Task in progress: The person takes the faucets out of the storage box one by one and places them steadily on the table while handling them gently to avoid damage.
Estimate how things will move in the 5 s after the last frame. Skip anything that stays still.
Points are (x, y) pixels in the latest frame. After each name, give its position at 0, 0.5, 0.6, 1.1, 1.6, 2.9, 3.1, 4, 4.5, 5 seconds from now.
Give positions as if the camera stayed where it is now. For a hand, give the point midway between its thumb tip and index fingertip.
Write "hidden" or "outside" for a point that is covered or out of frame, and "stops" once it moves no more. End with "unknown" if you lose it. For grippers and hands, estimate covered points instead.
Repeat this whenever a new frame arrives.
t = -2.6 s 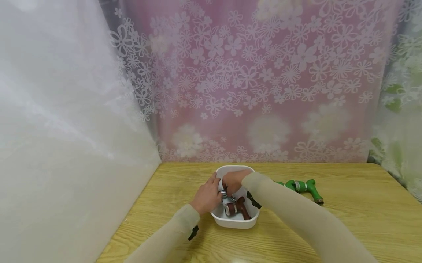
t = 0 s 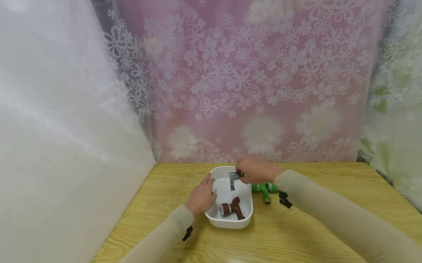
silver metal faucet: (235, 177) (252, 173) (258, 173) (283, 171) (302, 169) (325, 178) (326, 180) (328, 190) (327, 193) (325, 193)
right hand: (244, 178) (259, 175) (265, 175) (288, 172) (307, 169) (332, 178) (332, 181) (331, 191) (329, 192) (326, 193)

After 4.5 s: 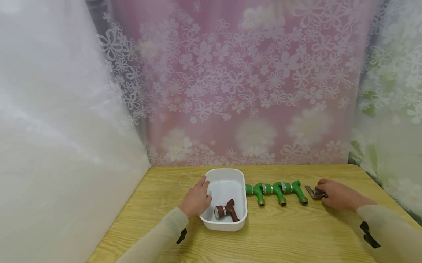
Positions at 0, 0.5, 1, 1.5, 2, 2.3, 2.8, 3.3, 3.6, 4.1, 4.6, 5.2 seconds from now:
right hand: (321, 193) (318, 194) (314, 193) (312, 191) (312, 190) (308, 187) (279, 185) (253, 187) (244, 190) (233, 199) (225, 208) (227, 212)

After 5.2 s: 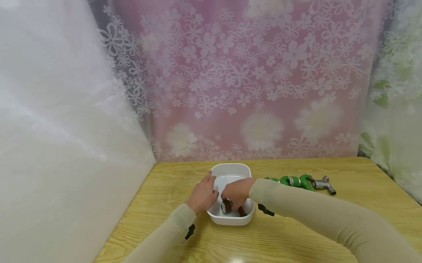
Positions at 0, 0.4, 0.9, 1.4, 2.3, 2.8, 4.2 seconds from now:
brown faucet: (233, 206) (232, 206) (232, 205) (235, 197) (265, 172) (295, 169) (335, 172)
right hand: (235, 207) (235, 206) (234, 206) (236, 197) (265, 175) (292, 172) (332, 174)

